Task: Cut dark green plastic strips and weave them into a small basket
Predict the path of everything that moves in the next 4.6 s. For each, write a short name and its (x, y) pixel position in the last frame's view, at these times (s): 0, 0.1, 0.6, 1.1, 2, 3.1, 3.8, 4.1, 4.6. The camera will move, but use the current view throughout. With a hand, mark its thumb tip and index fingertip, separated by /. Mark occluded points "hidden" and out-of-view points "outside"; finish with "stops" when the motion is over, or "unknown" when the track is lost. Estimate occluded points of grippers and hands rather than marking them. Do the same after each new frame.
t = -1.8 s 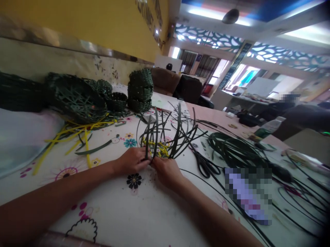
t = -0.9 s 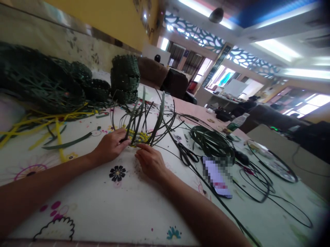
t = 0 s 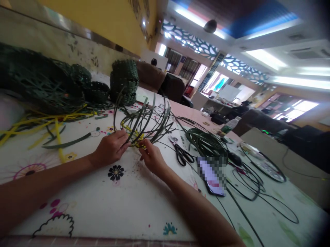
partly woven green and yellow basket: (138, 132) (137, 131) (132, 127) (114, 110) (131, 129) (137, 133) (134, 132) stops
long dark green plastic strip: (173, 149) (171, 148) (165, 144) (148, 136) (170, 154) (176, 167) (176, 169) (181, 173) (187, 179)
left hand: (129, 142)/(127, 145) (128, 142)/(127, 145) (126, 137)/(123, 139) (113, 123)/(109, 129) (126, 137)/(124, 142) (130, 144)/(128, 147) (129, 141)/(124, 146) (126, 138)/(120, 143) (126, 138)/(119, 144)
right hand: (140, 150)/(137, 145) (139, 152)/(136, 146) (133, 156)/(139, 155) (162, 150)/(166, 150) (133, 139)/(128, 134) (134, 139)/(135, 144) (131, 142)/(127, 141) (136, 141)/(135, 136) (155, 132)/(152, 125)

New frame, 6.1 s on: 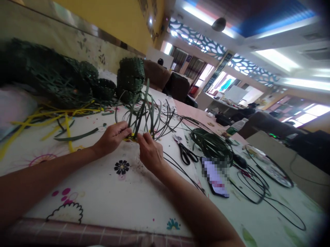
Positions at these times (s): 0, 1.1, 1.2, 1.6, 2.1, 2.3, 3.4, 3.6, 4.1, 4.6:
long dark green plastic strip: (176, 165) (179, 162) (180, 162) (178, 161) (176, 161) (176, 161) (186, 163) (178, 148) (184, 147) (178, 145)
left hand: (132, 128)/(123, 135) (127, 123)/(131, 118) (127, 126)/(131, 121) (138, 141)/(141, 135) (132, 141)/(141, 136) (132, 139)/(139, 136) (132, 131)/(131, 133) (132, 131)/(131, 133) (136, 134)/(132, 137) (135, 131)/(131, 134)
right hand: (142, 142)/(137, 137) (147, 134)/(143, 137) (148, 133)/(144, 137) (146, 140)/(139, 138) (144, 143)/(138, 137) (143, 142)/(138, 137) (146, 137)/(145, 139) (148, 135)/(147, 138) (154, 130)/(151, 133) (143, 136)/(141, 141)

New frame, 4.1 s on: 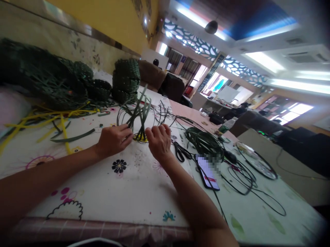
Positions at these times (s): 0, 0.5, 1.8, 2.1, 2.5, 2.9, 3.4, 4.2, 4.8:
long dark green plastic strip: (178, 145) (173, 144) (177, 162) (173, 154) (168, 135) (171, 151) (176, 140) (179, 148) (177, 156)
left hand: (133, 135)/(129, 137) (132, 131)/(128, 135) (131, 129)/(129, 134) (134, 132)/(131, 135) (131, 130)/(130, 132) (130, 128)/(132, 128) (131, 132)/(130, 133) (118, 120)/(120, 115) (133, 136)/(135, 130)
right hand: (150, 131)/(147, 133) (139, 136)/(138, 141) (138, 133)/(139, 138) (139, 136)/(137, 132) (136, 141)/(141, 134) (141, 138)/(143, 139) (145, 135)/(147, 138) (150, 133)/(151, 141) (141, 139)/(148, 147)

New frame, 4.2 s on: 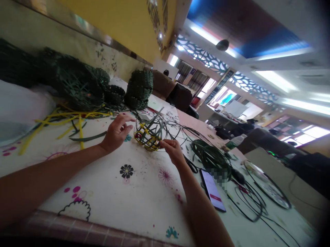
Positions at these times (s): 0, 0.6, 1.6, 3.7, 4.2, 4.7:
long dark green plastic strip: (188, 161) (186, 168) (184, 166) (178, 161) (161, 147) (176, 145)
left hand: (133, 126)/(135, 122) (145, 143)/(146, 137) (145, 143)/(144, 141) (145, 144)/(140, 144) (144, 140)/(140, 141) (141, 135)/(138, 137)
right hand: (160, 141)/(160, 149) (152, 146)/(157, 155) (150, 146)/(155, 155) unknown

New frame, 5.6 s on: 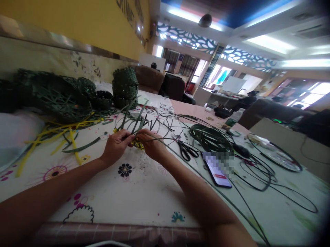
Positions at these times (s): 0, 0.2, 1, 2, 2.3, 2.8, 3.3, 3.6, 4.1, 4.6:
partly woven green and yellow basket: (136, 136) (136, 136) (138, 133) (134, 133) (136, 134) (133, 130) (131, 128) (129, 128) (134, 132) (135, 132)
long dark green plastic strip: (170, 139) (170, 137) (171, 143) (169, 152) (176, 154) (169, 147) (168, 150) (162, 139) (175, 154) (179, 159)
left hand: (134, 136)/(132, 140) (134, 136)/(132, 140) (134, 134)/(133, 139) (128, 129)/(127, 132) (130, 130)/(127, 133) (126, 128)/(124, 131) (129, 130)/(126, 129) (129, 132)/(127, 131) (135, 137)/(134, 137) (134, 136)/(135, 135)
right hand: (141, 139)/(135, 140) (141, 138)/(137, 140) (140, 135)/(137, 136) (140, 139)/(142, 129) (145, 134)/(146, 137) (144, 137)/(146, 143) (136, 144)/(143, 131) (127, 152)/(130, 150) (141, 139)/(141, 143) (142, 140)/(139, 140)

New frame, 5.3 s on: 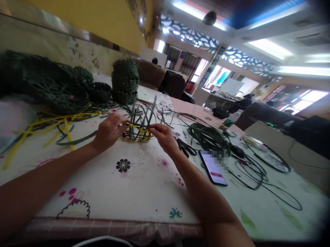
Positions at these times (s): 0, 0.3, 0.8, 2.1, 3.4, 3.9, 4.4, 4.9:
partly woven green and yellow basket: (137, 130) (138, 129) (137, 129) (135, 124) (135, 131) (141, 135) stops
long dark green plastic strip: (183, 143) (182, 144) (183, 142) (176, 138) (175, 145) (178, 141) (178, 145) (192, 172)
left hand: (129, 126)/(130, 123) (128, 125)/(128, 123) (131, 130)/(130, 124) (132, 125)/(127, 127) (138, 135)/(129, 137) (143, 144)/(135, 147) (140, 136)/(131, 142) (136, 132)/(127, 139)
right hand: (150, 129)/(148, 128) (150, 129)/(147, 126) (149, 131)/(145, 131) (139, 136)/(142, 141) (140, 135)/(137, 131) (144, 129)/(142, 126) (149, 127)/(148, 130) (149, 130)/(147, 133)

